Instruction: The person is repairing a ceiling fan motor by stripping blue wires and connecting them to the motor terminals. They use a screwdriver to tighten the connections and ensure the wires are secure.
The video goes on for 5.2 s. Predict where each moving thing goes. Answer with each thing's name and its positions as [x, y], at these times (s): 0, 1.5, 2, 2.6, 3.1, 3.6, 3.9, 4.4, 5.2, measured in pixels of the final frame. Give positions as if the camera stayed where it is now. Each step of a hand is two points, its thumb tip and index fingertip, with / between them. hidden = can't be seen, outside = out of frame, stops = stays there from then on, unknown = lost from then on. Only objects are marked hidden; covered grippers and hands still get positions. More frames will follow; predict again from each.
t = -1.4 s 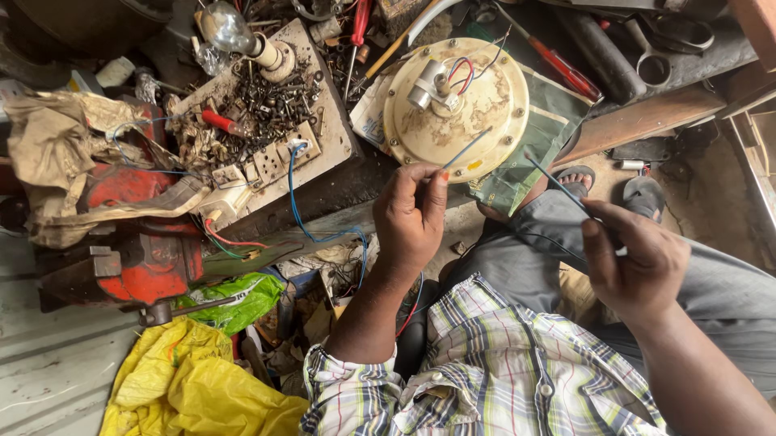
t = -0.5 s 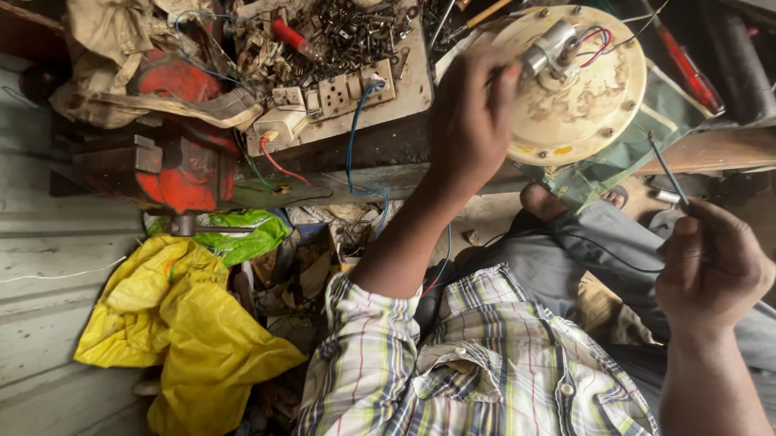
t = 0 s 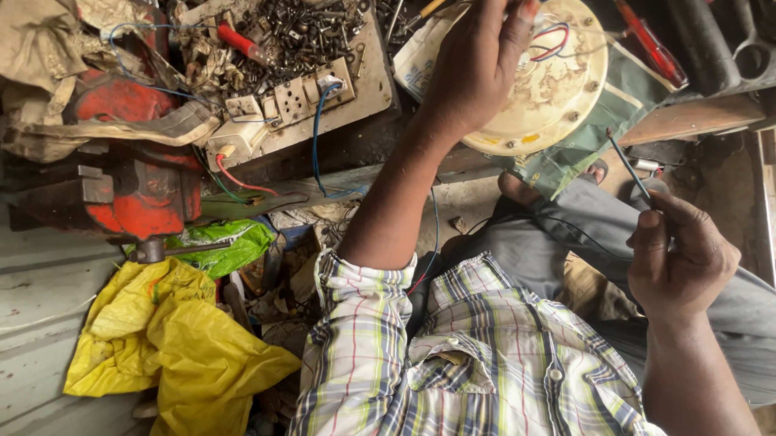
blue wire test probe: hidden [494, 134] [497, 115] [495, 111] [495, 113] [495, 112] [496, 110] [496, 108] [488, 106]
dark teal wire test probe: [635, 177] [567, 163] [587, 165] [568, 154] [565, 137] [561, 131] [558, 124] [560, 118] [566, 141]
left hand: [528, 11]/outside [474, 154]/[459, 159] [496, 137]/[474, 157] [492, 132]/[471, 150] [491, 135]/[471, 150] [489, 133]/[471, 149] [487, 131]/[468, 147] [488, 131]/[467, 146] [483, 127]/[464, 142]
right hand: [653, 208]/[653, 200] [583, 194]/[589, 185] [604, 190]/[606, 180] [588, 180]/[592, 172] [582, 166]/[588, 159] [581, 161]/[586, 156] [580, 156]/[582, 150] [583, 151]/[585, 145] [589, 166]/[592, 155]

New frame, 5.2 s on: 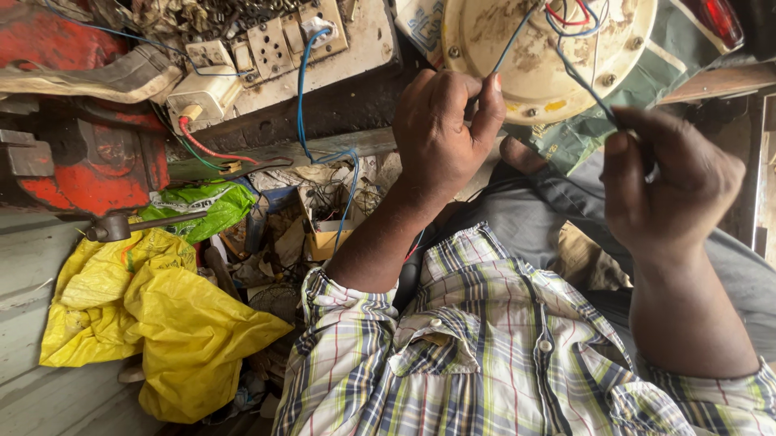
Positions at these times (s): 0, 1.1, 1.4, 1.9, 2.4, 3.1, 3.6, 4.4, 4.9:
blue wire test probe: [507, 50] [501, 50] [502, 52] [502, 48] [505, 49] [505, 47] [508, 47] [507, 52] [521, 58]
dark teal wire test probe: [594, 96] [652, 151] [644, 150] [641, 151] [640, 150] [636, 149] [633, 150] [631, 146] [637, 141]
left hand: [499, 77]/[475, 95] [495, 77]/[473, 96] [497, 79]/[473, 97] [497, 74]/[475, 94] [499, 76]/[475, 94] [500, 75]/[478, 94] [505, 74]/[481, 95] [507, 80]/[483, 98] [514, 85]/[489, 103]
right hand: [619, 127]/[623, 114] [676, 198]/[673, 188] [668, 197]/[667, 187] [667, 196]/[665, 186] [665, 192]/[665, 184] [662, 191]/[661, 182] stops

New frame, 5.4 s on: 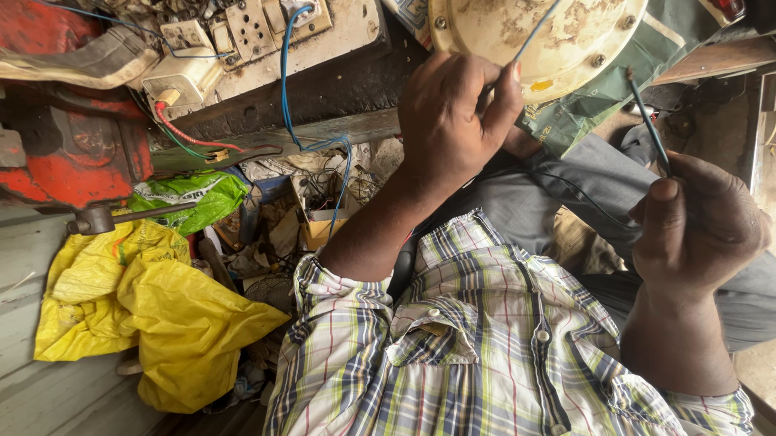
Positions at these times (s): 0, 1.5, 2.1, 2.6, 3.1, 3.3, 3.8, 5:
blue wire test probe: [530, 39] hidden hidden [532, 76] [530, 78] [532, 78] stops
dark teal wire test probe: [652, 132] hidden [698, 167] [621, 109] [603, 103] [613, 102] stops
left hand: [518, 70]/[494, 86] [750, 280]/[754, 265] [541, 154]/[532, 154] [521, 110]/[503, 116] stops
right hand: [668, 177]/[670, 170] [738, 282]/[699, 274] [697, 237]/[705, 207] [644, 169]/[652, 144] [627, 156]/[630, 128] [632, 152]/[637, 124] stops

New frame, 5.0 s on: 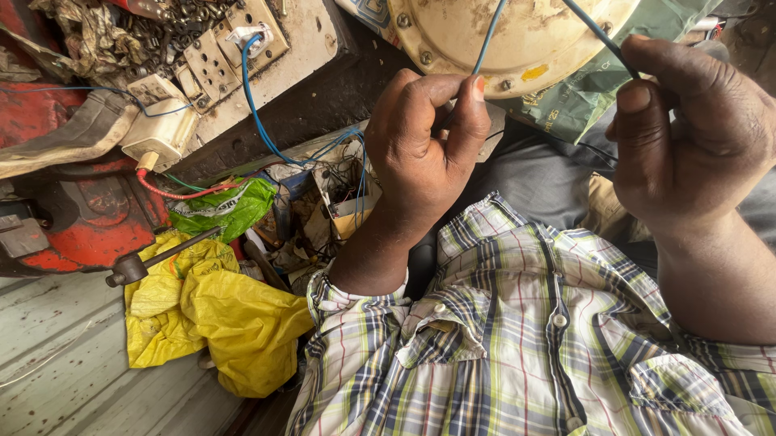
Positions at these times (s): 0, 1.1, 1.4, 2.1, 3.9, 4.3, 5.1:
blue wire test probe: [486, 44] [471, 35] hidden hidden hidden hidden hidden
dark teal wire test probe: [605, 40] [584, 89] [665, 104] hidden hidden hidden hidden
left hand: [480, 82]/[464, 92] [450, 102]/[443, 105] [602, 189]/[597, 181] outside outside outside outside
right hand: [637, 94]/[639, 60] [625, 132]/[644, 93] [649, 178]/[653, 163] [656, 230]/[713, 209] [731, 152]/[727, 134] [732, 34]/[722, 24] unknown

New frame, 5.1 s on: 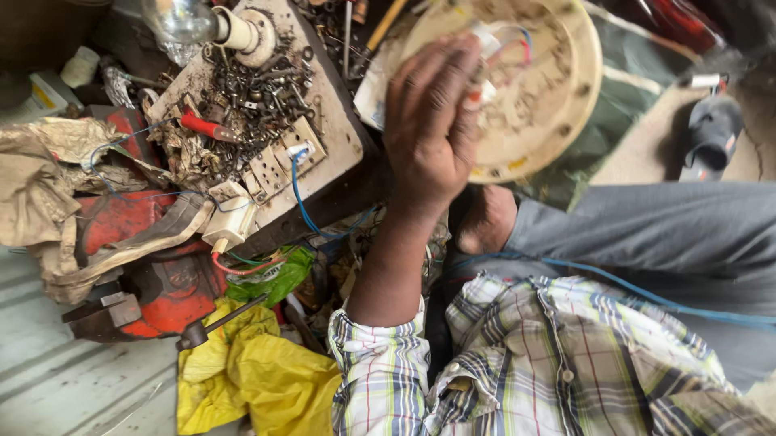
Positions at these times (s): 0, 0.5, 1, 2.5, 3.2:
green-handled screwdriver: hidden [718, 132] [563, 155] [561, 138] [564, 133]
left hand: [479, 92]/[471, 43] [487, 85]/[453, 37] [480, 86]/[440, 48] [482, 98]/[440, 70] [484, 100]/[444, 74]

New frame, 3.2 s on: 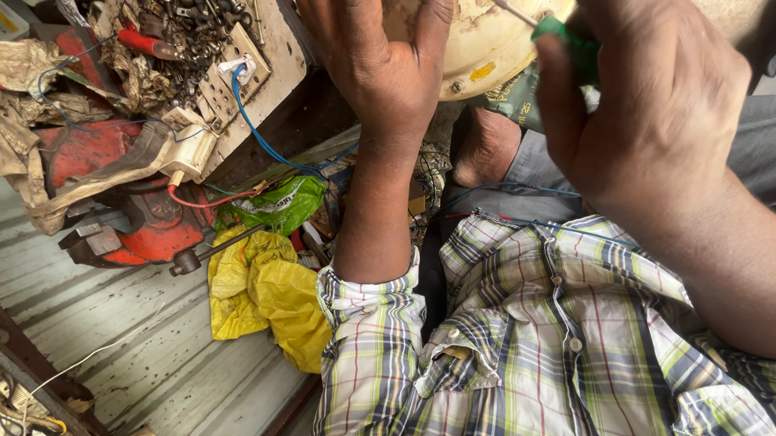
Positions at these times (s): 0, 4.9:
green-handled screwdriver: [552, 31] [578, 23]
right hand: [580, 80]/[598, 11] [592, 36]/[592, 14]

